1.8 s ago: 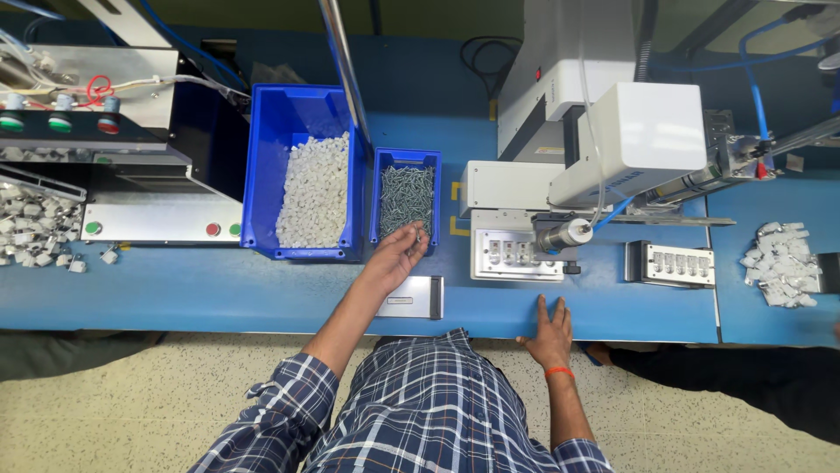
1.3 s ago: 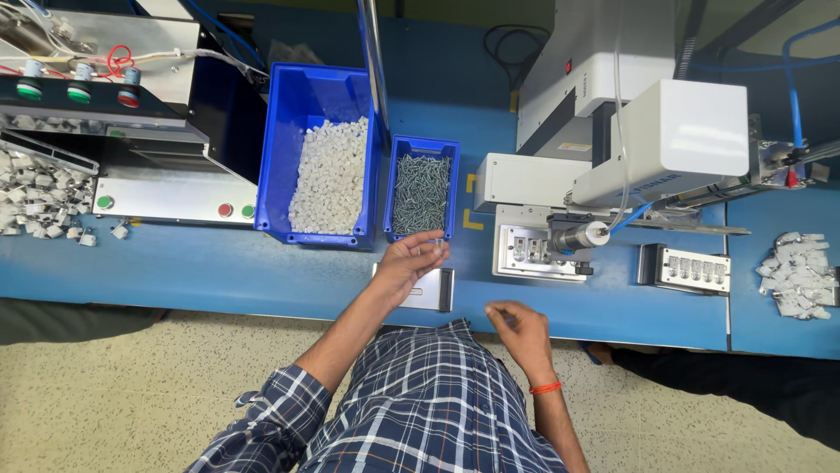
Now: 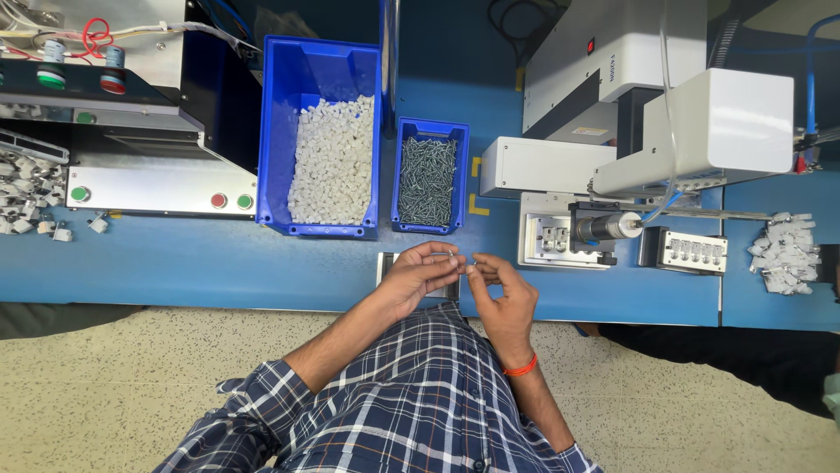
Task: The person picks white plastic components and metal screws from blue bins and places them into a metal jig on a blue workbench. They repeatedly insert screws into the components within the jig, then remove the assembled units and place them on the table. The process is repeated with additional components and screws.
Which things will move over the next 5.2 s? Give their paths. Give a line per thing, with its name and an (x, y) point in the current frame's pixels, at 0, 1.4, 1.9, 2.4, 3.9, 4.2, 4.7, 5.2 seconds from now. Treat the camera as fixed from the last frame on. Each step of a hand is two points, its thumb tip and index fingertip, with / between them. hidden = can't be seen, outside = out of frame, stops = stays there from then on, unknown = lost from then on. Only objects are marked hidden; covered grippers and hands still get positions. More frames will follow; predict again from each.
handful of metal screws: (453, 260) (466, 263) (472, 265) (466, 264) (456, 259) (457, 268) (477, 275) (525, 279)
left hand: (450, 260)/(455, 251) (461, 257)/(469, 257) (457, 252)/(468, 256) (457, 249)/(468, 252) (444, 256)/(456, 258) (449, 261)/(453, 266) (474, 269)/(470, 282) (530, 268)/(513, 289)
right hand: (471, 269)/(477, 254) (473, 269)/(476, 257) (485, 272)/(488, 264) (470, 274)/(477, 261) (467, 264)/(468, 255) (469, 275)/(465, 268) (489, 276)/(485, 270) (557, 263)/(557, 260)

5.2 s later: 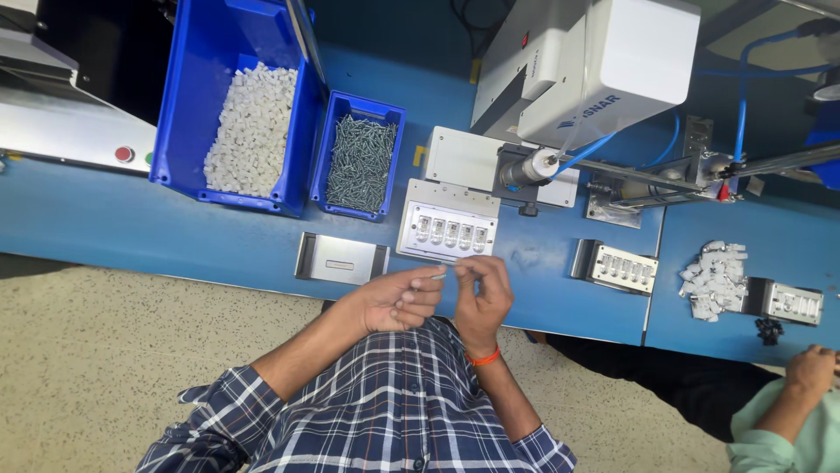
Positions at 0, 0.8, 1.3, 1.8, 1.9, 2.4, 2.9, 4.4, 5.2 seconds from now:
handful of metal screws: (430, 277) (411, 272) (452, 267) (413, 275) (411, 276) (424, 266) (410, 263) (419, 263) (422, 257)
left hand: (438, 266)/(415, 286) (416, 264)/(417, 285) (451, 266)/(450, 283) (413, 274)/(426, 267) (411, 274)/(424, 266) (433, 273)/(440, 240) (414, 261)/(423, 249) (420, 267)/(435, 254) (421, 261)/(432, 262)
right hand: (459, 265)/(461, 261) (489, 238)/(492, 233) (467, 272)/(468, 263) (480, 244)/(483, 236) (478, 241)/(480, 235) (436, 276)/(431, 257) (477, 244)/(482, 236) (428, 273)/(428, 258) (438, 262)/(434, 258)

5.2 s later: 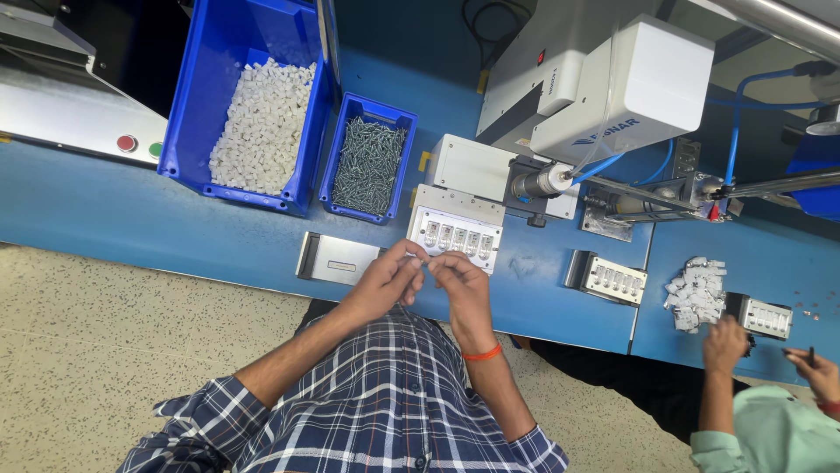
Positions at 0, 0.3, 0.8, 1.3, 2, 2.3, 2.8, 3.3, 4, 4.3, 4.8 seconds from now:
five-slot metal jig plate: (455, 239) (455, 239) (455, 239) (455, 239) (455, 239) (427, 228) (297, 246) (290, 240) (271, 246) (281, 254) (287, 244)
handful of metal screws: (419, 260) (414, 273) (393, 268) (416, 259) hidden hidden hidden hidden hidden hidden hidden
handful of white plastic components: hidden hidden hidden hidden hidden hidden hidden (224, 138) (235, 144) (240, 141) (293, 242)
left hand: (418, 265)/(429, 266) (419, 274)/(430, 278) (403, 266)/(409, 265) (415, 256)/(425, 261) (368, 252)/(382, 251) (342, 252)/(356, 248) (218, 220)/(227, 214) (251, 159)/(251, 126) (234, 122)/(257, 130) (234, 121)/(249, 122) (287, 228)/(304, 228)
right hand: (434, 267)/(430, 262) (454, 246)/(459, 239) (446, 239)/(449, 228) (428, 262)/(429, 251) (427, 239)/(441, 208) (429, 251)/(434, 201) (304, 271)/(305, 227) (296, 268)/(301, 220) (296, 263)/(306, 237) (305, 262)/(311, 239) (293, 257)/(303, 239)

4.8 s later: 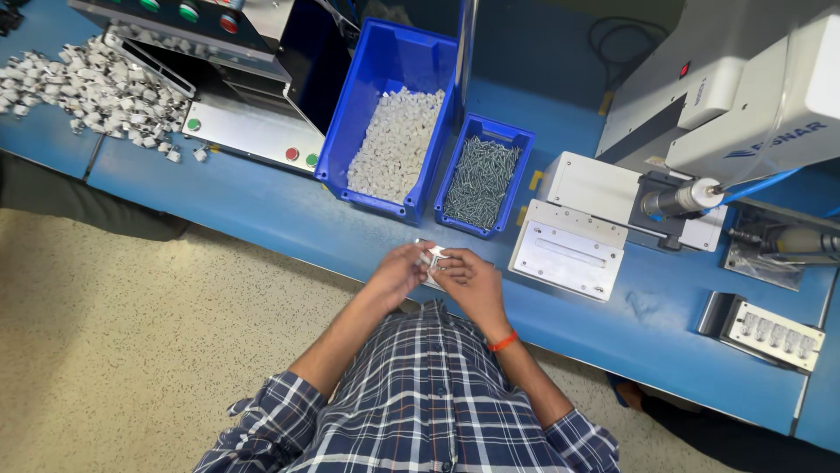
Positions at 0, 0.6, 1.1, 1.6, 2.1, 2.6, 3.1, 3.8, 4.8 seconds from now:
handful of white plastic components: (424, 259) (439, 264) (424, 268) (419, 275) (448, 277) (433, 284) (426, 282) (429, 278) (417, 283)
left hand: (419, 246)/(434, 246) (441, 256)/(453, 256) (425, 258)/(437, 258) (422, 258)/(439, 268) (455, 274)/(460, 290) (438, 272)/(454, 274) (431, 272)/(440, 275) (437, 261)/(446, 272) (419, 266)/(428, 271)
right hand: (433, 272)/(441, 256) (451, 268)/(454, 261) (491, 280)/(491, 272) (489, 279)/(489, 275) (466, 285)/(465, 272) (483, 281)/(483, 272) (475, 279)/(478, 274) (444, 276)/(449, 259) (460, 271)/(464, 265)

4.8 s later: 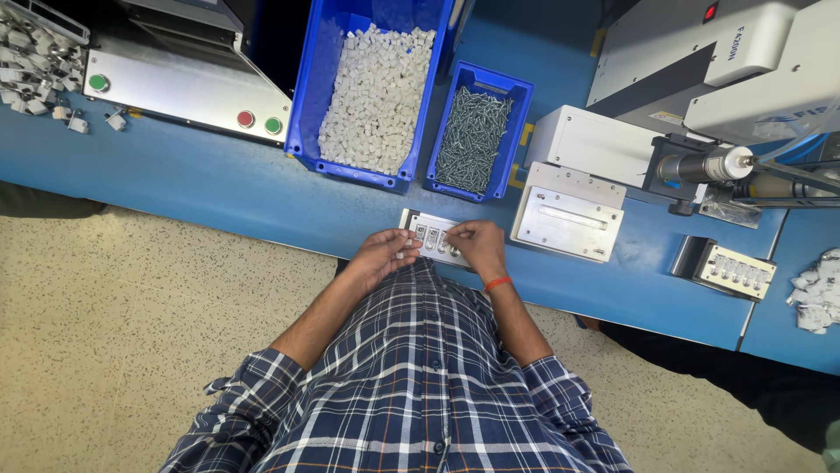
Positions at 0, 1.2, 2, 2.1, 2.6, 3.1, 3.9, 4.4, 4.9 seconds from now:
handful of white plastic components: (402, 251) (399, 244) (400, 238) (406, 238) (366, 182) hidden hidden hidden hidden
bunch of assembled white plastic and metal units: hidden hidden hidden hidden hidden hidden (439, 238) (449, 244) (412, 234)
left hand: (404, 233)/(413, 237) (408, 231)/(411, 231) (409, 228)/(413, 226) (412, 232)/(416, 230) (367, 160)/(375, 160) (371, 167)/(368, 146) (424, 238)/(425, 218) (440, 251)/(443, 233) (399, 223)/(415, 221)
right hand: (448, 238)/(452, 231) (442, 233)/(443, 226) (431, 230)/(434, 214) (426, 237)/(426, 220) (439, 232)/(439, 223) (430, 230)/(433, 225) (447, 250)/(451, 233) (456, 254)/(463, 239) (465, 256)/(469, 240)

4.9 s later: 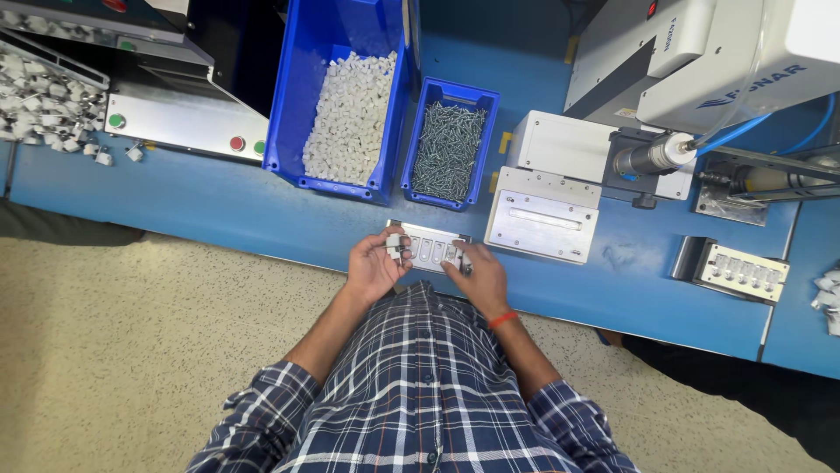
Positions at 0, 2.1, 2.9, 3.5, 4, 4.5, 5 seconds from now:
five-slot metal jig plate: (430, 250) (388, 234) (644, 299) (686, 287) (724, 298) stops
five-slot metal jig plate: (743, 273) (743, 273) (743, 273) (743, 273) (729, 254) (534, 214) (506, 208)
left hand: (382, 236)/(398, 233) (198, 195)/(191, 191) (402, 256)/(373, 199) (381, 257)/(333, 210) (396, 251)/(356, 207) (394, 251)/(356, 211) (396, 247)/(361, 206)
right hand: (450, 264)/(454, 249) (393, 261)/(398, 209) (654, 312)/(644, 285) (695, 282)/(712, 250) (725, 274)/(731, 233) (554, 248)/(557, 194) (526, 236)/(530, 181)

